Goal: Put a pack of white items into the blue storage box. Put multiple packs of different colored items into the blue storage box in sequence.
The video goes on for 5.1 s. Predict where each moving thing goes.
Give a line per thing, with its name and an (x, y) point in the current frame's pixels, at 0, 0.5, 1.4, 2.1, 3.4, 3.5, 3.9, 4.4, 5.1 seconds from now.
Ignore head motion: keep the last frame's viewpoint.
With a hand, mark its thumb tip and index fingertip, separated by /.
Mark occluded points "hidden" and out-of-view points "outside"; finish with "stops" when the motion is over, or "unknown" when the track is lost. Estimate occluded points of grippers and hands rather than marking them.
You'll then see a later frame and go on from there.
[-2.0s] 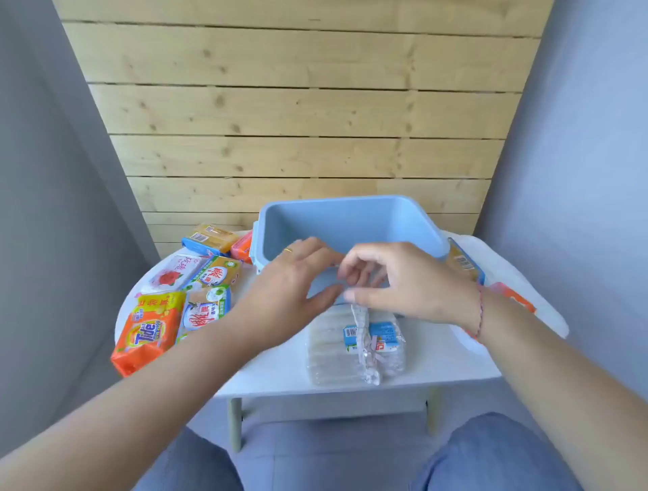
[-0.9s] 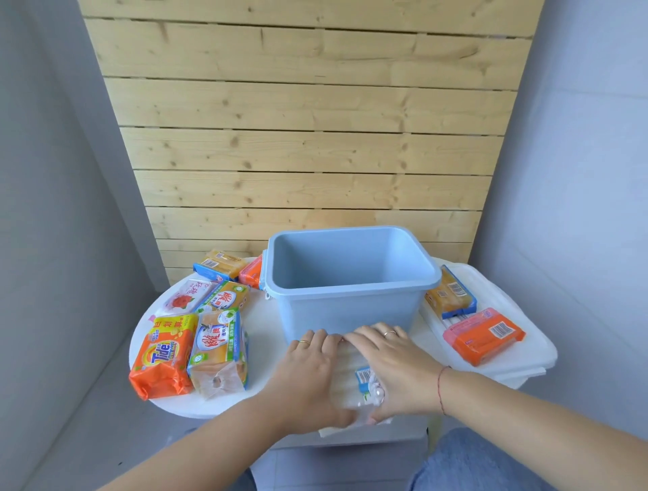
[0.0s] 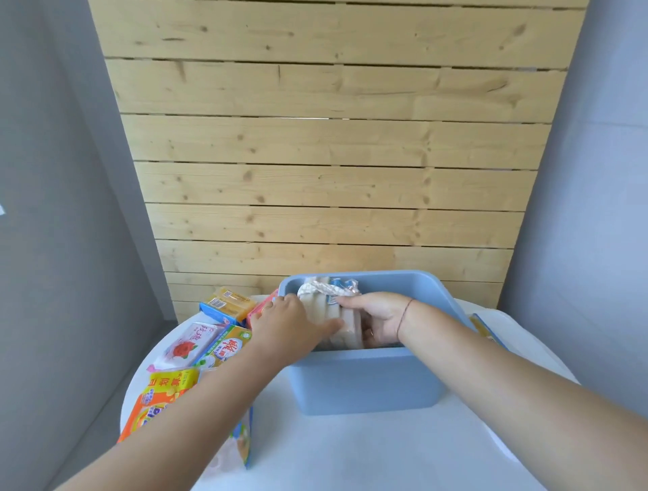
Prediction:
clear bag of white bars: (330, 314) (319, 324) (307, 337) (315, 361) stops
orange and yellow Tide soap pack: (157, 402) (157, 402) (157, 402) (160, 425) (338, 298) (353, 305) (382, 364) (365, 374) (370, 373)
thick blue-edged twin soap pack: (234, 442) (234, 442) (234, 442) (234, 442) (234, 442) (234, 442) (234, 442) (234, 442) (226, 431)
left hand: (341, 316)/(296, 311) (275, 311)/(280, 298) (276, 315)/(275, 296) (201, 412)/(189, 362) (349, 287)/(331, 251) (365, 306)/(346, 260) (316, 310)/(310, 276) (279, 319)/(289, 280) (257, 412)/(229, 357)
right hand: (334, 303)/(330, 311) (327, 325)/(324, 326) (329, 367)/(340, 371) (301, 326)/(313, 327) (365, 303)/(353, 305) (361, 275)/(347, 296) (363, 354)/(367, 359) (376, 365)/(369, 379) (320, 340)/(329, 348)

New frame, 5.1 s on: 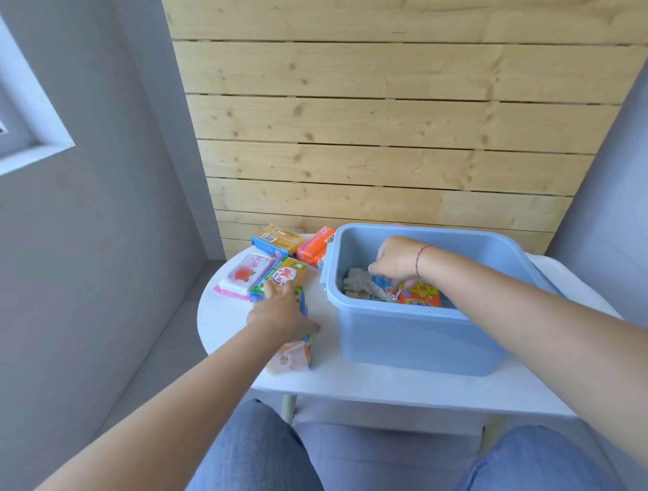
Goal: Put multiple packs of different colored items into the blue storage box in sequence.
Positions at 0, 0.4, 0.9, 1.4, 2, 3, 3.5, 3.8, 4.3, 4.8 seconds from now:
thick blue-edged twin soap pack: (291, 339) (273, 289) (460, 233) (471, 299) (454, 304) (448, 304) stops
orange wrapped soap bar: (566, 349) (566, 349) (566, 349) (566, 349) (566, 349) (577, 346) (642, 273) (515, 255) (513, 289) (516, 290)
yellow soap bar with blue edge: (552, 280) (552, 280) (552, 280) (552, 280) (552, 280) (552, 280) (552, 280) (552, 280) (552, 280) (524, 273)
left hand: (316, 327)/(288, 281) (282, 271)/(260, 253) (463, 219)/(456, 213) (453, 282)/(463, 284) (451, 301)/(462, 300) (394, 264)/(402, 246) (364, 239)/(373, 222) (486, 249)/(487, 238) (492, 294)/(515, 289) (489, 296)/(518, 292)
right hand: (377, 267)/(385, 275) (386, 259)/(392, 265) (452, 196)/(443, 225) (489, 284)/(487, 300) (464, 302)/(462, 295) (581, 382)/(549, 312) (610, 264)/(596, 247) (502, 218)/(481, 240) (535, 228)/(514, 231) (522, 280)/(530, 262)

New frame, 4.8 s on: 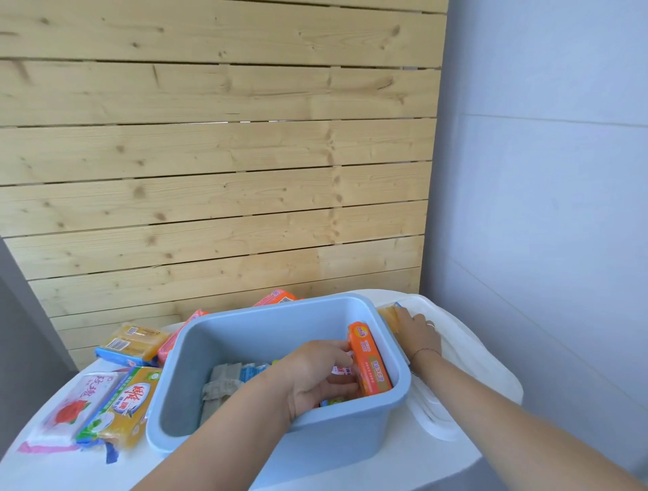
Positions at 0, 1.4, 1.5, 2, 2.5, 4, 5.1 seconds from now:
orange wrapped soap bar: (369, 359) (356, 336) stops
yellow soap bar with blue edge: (393, 321) (337, 369) (334, 369) (328, 372) (338, 369) (336, 356) (329, 336)
yellow soap bar with green and blue label: (125, 406) (125, 406) (125, 406) (142, 403) (195, 322) (296, 377) (290, 356)
white and pink rose soap pack: (75, 409) (75, 409) (75, 409) (75, 409) (75, 409) (119, 315) (278, 369)
left hand: (350, 370)/(375, 357) (240, 306)/(266, 317) (154, 317)/(175, 307) (153, 395)/(122, 391) (212, 287)/(218, 308) (117, 309)/(114, 298) (209, 379)/(224, 378)
right hand: (393, 328)/(398, 307) (328, 354)/(315, 350) (326, 354)/(313, 352) (321, 350)/(311, 364) (329, 343)/(319, 365) (361, 384)/(338, 384) (268, 369)/(268, 373)

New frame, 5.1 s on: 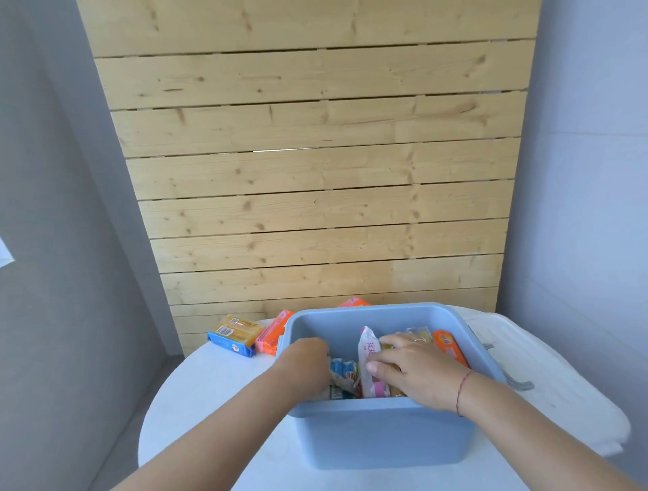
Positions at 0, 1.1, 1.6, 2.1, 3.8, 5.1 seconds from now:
white and pink rose soap pack: (372, 362) (366, 360) (365, 362) (368, 363) (360, 345) (367, 349)
orange wrapped soap bar: (273, 333) hidden hidden (287, 284) (349, 371) (354, 375)
yellow soap bar with blue side: (235, 334) (235, 334) (235, 334) (235, 334) (249, 338) (328, 367)
right hand: (367, 359)/(362, 365) (353, 365)/(358, 370) (355, 370)/(356, 368) (357, 369)/(361, 370) (357, 373)/(340, 364) (350, 378)/(334, 341)

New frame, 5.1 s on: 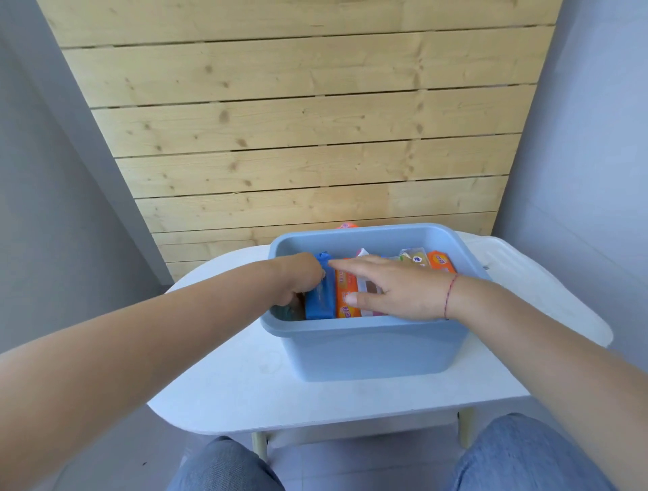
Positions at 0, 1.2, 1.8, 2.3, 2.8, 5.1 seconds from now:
soap bar with light blue side: hidden hidden (298, 252) (296, 296) (291, 304) (291, 301)
pink and orange wrapped soap bar: (347, 226) (347, 226) (347, 226) (347, 226) (347, 226) (429, 196)
right hand: (344, 297)/(326, 261) (334, 303)/(322, 280) (333, 301)/(324, 282) (335, 300)/(325, 281) (389, 249)/(377, 245) (424, 197)/(404, 183)

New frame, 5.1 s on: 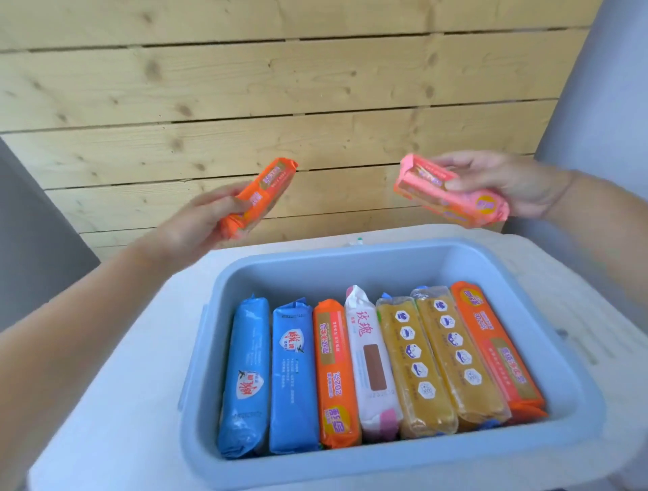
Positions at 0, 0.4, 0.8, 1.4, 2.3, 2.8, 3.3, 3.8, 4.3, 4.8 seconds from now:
orange wrapped soap bar: (258, 197) (305, 273) (304, 301) (311, 286) (335, 294) (285, 293) stops
pink and orange wrapped soap bar: (451, 191) (449, 284) (418, 280) (402, 277) (396, 285) (415, 280) stops
white and green soap pack: (354, 242) (354, 242) (354, 242) (354, 242) (354, 242) (354, 242) (330, 242) (342, 241) (370, 344) (382, 342)
left hand: (253, 208)/(272, 190) (296, 295)/(332, 241) (290, 313)/(332, 276) (295, 278)/(274, 251) (365, 309)/(342, 301) (314, 268)/(320, 248) (313, 260)/(318, 254) (316, 214)/(313, 225) (361, 352)/(357, 269) (384, 340)/(364, 263)
right hand: (445, 195)/(414, 171) (444, 319)/(392, 269) (420, 284)/(393, 265) (400, 266)/(408, 225) (390, 271)/(377, 272) (383, 252)/(344, 232) (356, 252)/(345, 248) (366, 195)/(373, 212) (370, 290)/(365, 280) (547, 244)/(532, 243)

